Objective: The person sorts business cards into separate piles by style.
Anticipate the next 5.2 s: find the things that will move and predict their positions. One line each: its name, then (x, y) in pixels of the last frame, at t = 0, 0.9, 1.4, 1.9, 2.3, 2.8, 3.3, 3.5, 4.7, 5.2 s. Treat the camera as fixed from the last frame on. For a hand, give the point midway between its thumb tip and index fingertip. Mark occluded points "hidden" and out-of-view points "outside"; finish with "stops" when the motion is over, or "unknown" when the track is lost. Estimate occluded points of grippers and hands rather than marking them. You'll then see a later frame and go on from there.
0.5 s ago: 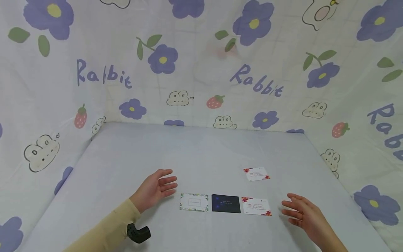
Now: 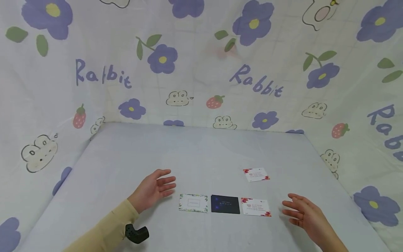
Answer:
white business card with red flowers: (256, 174) (256, 174) (256, 174) (256, 174) (254, 174) (254, 174) (254, 174) (255, 176) (257, 202) (258, 204)
left hand: (174, 167) (184, 163) (226, 155) (240, 159) (244, 161) (244, 162) (244, 161) (245, 161) (244, 184) (244, 185)
right hand: (285, 188) (283, 183) (269, 162) (264, 157) (259, 158) (261, 157) (264, 158) (265, 161) (270, 182) (270, 184)

